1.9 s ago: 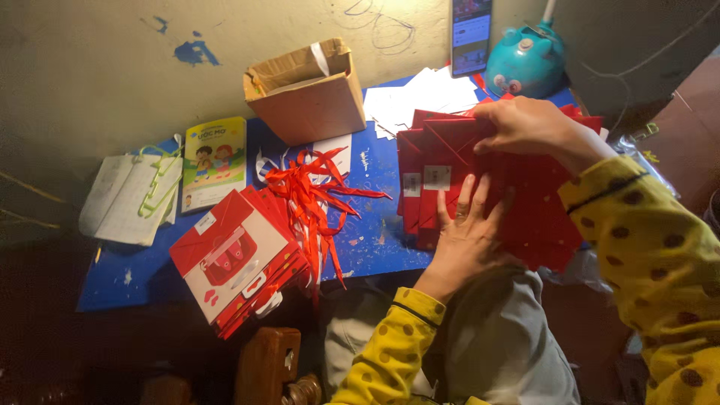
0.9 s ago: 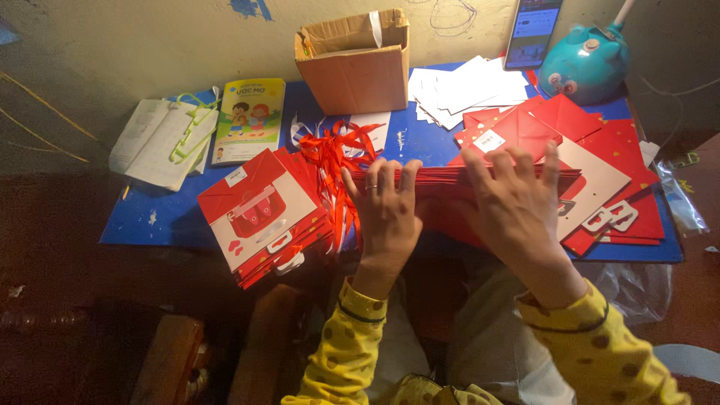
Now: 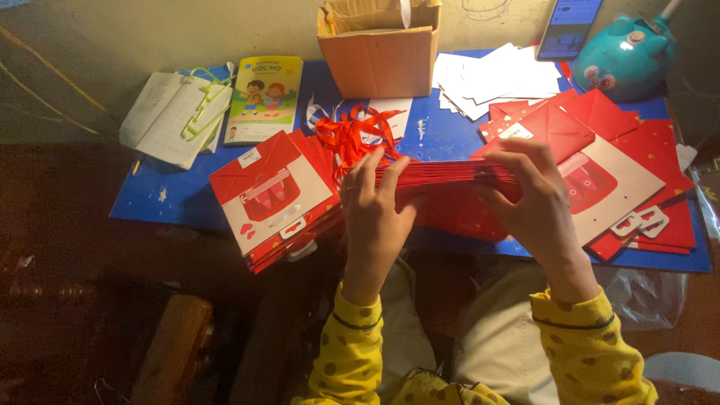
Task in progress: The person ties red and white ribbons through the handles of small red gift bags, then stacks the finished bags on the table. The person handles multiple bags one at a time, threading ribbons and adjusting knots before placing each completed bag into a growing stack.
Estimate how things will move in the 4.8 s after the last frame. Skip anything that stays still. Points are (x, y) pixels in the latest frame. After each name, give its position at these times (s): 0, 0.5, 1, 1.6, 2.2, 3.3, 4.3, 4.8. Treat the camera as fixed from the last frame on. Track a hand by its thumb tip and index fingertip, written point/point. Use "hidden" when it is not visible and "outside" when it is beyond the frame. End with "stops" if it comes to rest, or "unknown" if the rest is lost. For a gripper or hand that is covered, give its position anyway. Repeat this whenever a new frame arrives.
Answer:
stack of red gift bags: (444, 189) (490, 207) (599, 183) (577, 184) (563, 189) (455, 172) (443, 190) (465, 209)
left hand: (419, 203)/(405, 157) (454, 189)/(470, 180) (578, 258)/(581, 223) (576, 289)/(579, 232) (563, 287)/(564, 240) (495, 218)/(481, 186) (424, 179)/(452, 154) (448, 179)/(464, 164)
right hand: (478, 189)/(488, 158) (486, 205)/(484, 186) (622, 177)/(615, 175) (620, 166)/(651, 167) (582, 186)/(595, 188) (484, 170)/(484, 143) (470, 199)/(480, 153) (465, 193)/(476, 192)

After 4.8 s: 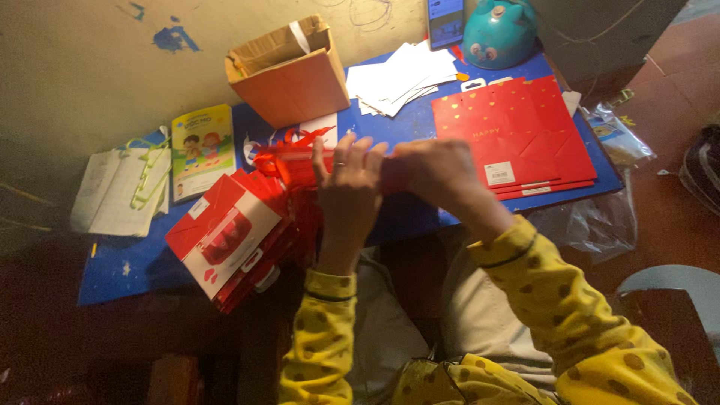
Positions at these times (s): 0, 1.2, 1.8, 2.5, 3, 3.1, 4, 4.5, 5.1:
stack of red gift bags: (366, 178) (472, 119) (506, 136) stops
red and cream gift bag: (223, 234) (223, 234) (208, 218) (206, 222) (361, 184) (379, 192) (374, 204) (362, 199) (360, 217)
left hand: (373, 164)/(380, 147) (480, 191)/(463, 159) (241, 238)/(229, 230) (230, 234)/(232, 234) (397, 226)/(391, 217) (420, 230)/(414, 218) (405, 210)/(402, 214) (391, 185)/(390, 186) (387, 205)/(387, 209)
right hand: (397, 173)/(406, 170) (458, 153)/(461, 136) (248, 227)/(232, 211) (272, 233)/(256, 212) (419, 195)/(415, 196) (442, 208)/(434, 210) (418, 207)/(420, 181) (391, 181)/(395, 179) (397, 204)/(399, 207)

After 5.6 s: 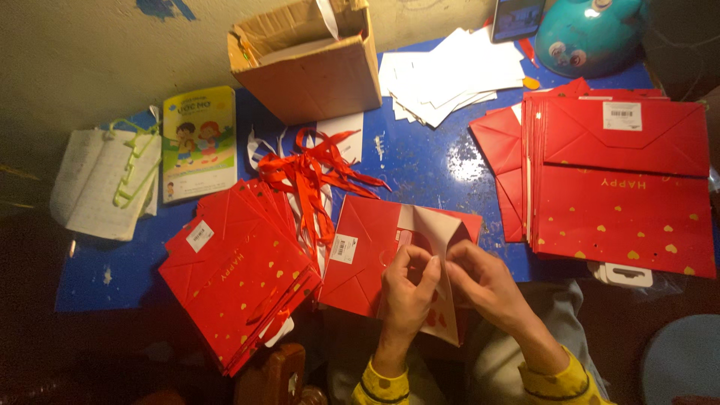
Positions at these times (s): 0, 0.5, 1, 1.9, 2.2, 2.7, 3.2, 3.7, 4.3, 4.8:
red and cream gift bag: (396, 264) (404, 274) (411, 267) (419, 275) (405, 269) (436, 266) (291, 319) outside outside outside
white ribbon: (439, 261) (460, 279) (465, 290) (476, 269) (446, 271) (389, 313) (310, 371) outside outside outside
left hand: (435, 258)/(430, 261) (439, 267)/(436, 266) (452, 279)/(448, 272) (449, 277)/(453, 269) (435, 269)/(437, 265) (456, 318)/(450, 304) (339, 347)/(298, 336) outside outside outside
right hand: (449, 267)/(448, 266) (477, 289)/(471, 278) (480, 280)/(464, 278) (510, 271)/(494, 252) (471, 265)/(469, 238) (502, 258)/(491, 247) (375, 280)/(361, 277) (260, 364)/(248, 354) (248, 390)/(240, 389) (257, 357)/(254, 350)

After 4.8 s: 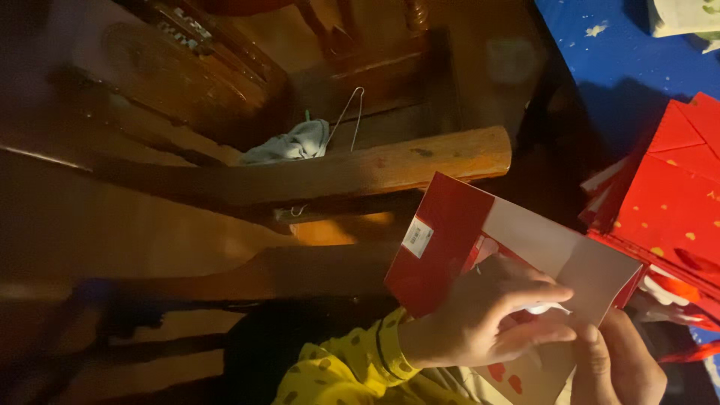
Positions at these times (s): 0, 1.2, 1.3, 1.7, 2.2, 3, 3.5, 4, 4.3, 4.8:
red and cream gift bag: (512, 281) (633, 314) (625, 317) (619, 315) (586, 290) (552, 253) (537, 252) (520, 246) (522, 244) (571, 279)
white ribbon: (544, 308) (694, 352) (705, 357) (667, 324) (628, 323) (567, 285) hidden hidden hidden (548, 274)
left hand: (561, 336)/(554, 297) outside outside (702, 331)/(702, 312) (640, 321)/(658, 302) (592, 278)/(595, 267) (591, 267)/(593, 257) (574, 254)/(575, 247) (562, 248)/(563, 242) (570, 274)/(571, 271)
right hand: (587, 323)/(574, 301) (703, 385)/(689, 353) (715, 380)/(705, 351) (702, 376)/(701, 364) (669, 347)/(672, 336) (585, 281)/(589, 272) (563, 272)/(565, 264) (544, 264)/(545, 255) (542, 262)/(544, 252) (627, 312)/(634, 298)

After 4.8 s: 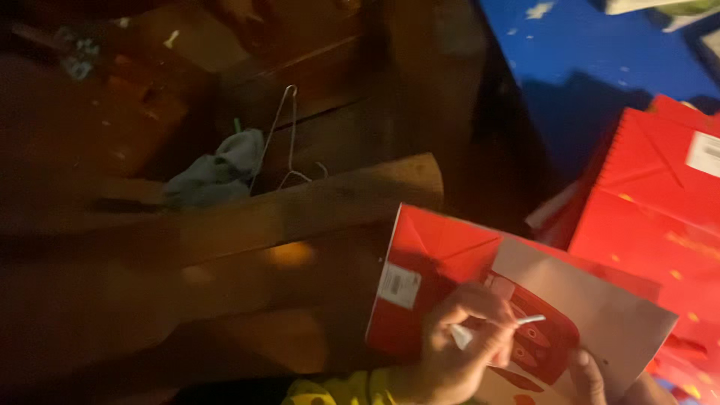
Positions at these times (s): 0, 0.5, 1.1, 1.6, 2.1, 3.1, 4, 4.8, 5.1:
red and cream gift bag: (518, 313) outside outside outside outside outside outside outside outside
white ribbon: (484, 332) outside outside outside outside outside outside outside outside
left hand: (508, 329)/(508, 328) outside/(514, 381) outside outside outside outside outside outside outside
right hand: (581, 333)/(589, 314) outside outside outside outside outside outside outside outside

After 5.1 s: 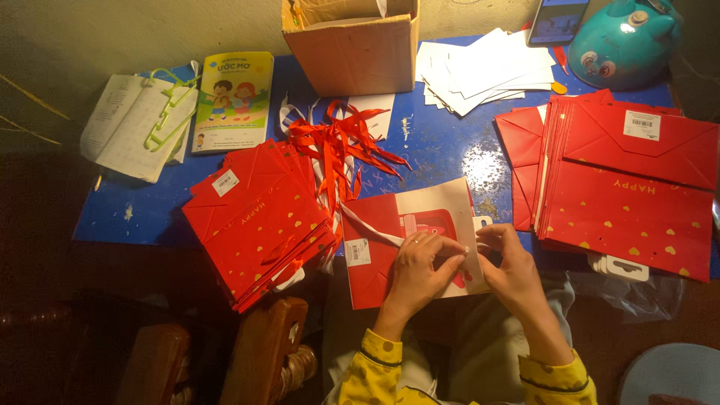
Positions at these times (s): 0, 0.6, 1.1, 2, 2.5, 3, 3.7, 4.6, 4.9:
white ribbon: (389, 237) (390, 240) (393, 244) (457, 249) (473, 247) (488, 241) (488, 245) (489, 249) (478, 255)
left hand: (462, 257)/(459, 251) (463, 257)/(458, 251) (462, 256)/(460, 250) (454, 252)/(447, 246) (449, 250)/(442, 248) (469, 256)/(458, 251) (462, 259)/(449, 257) (459, 260)/(455, 255) (457, 256)/(451, 251)
right hand: (476, 253)/(484, 233) (472, 255)/(475, 223) (492, 240)/(489, 226) (479, 255)/(476, 236) (501, 241)/(497, 238) (487, 245)/(488, 242) (484, 257)/(482, 229) (482, 252)/(481, 233) (479, 257)/(472, 242)

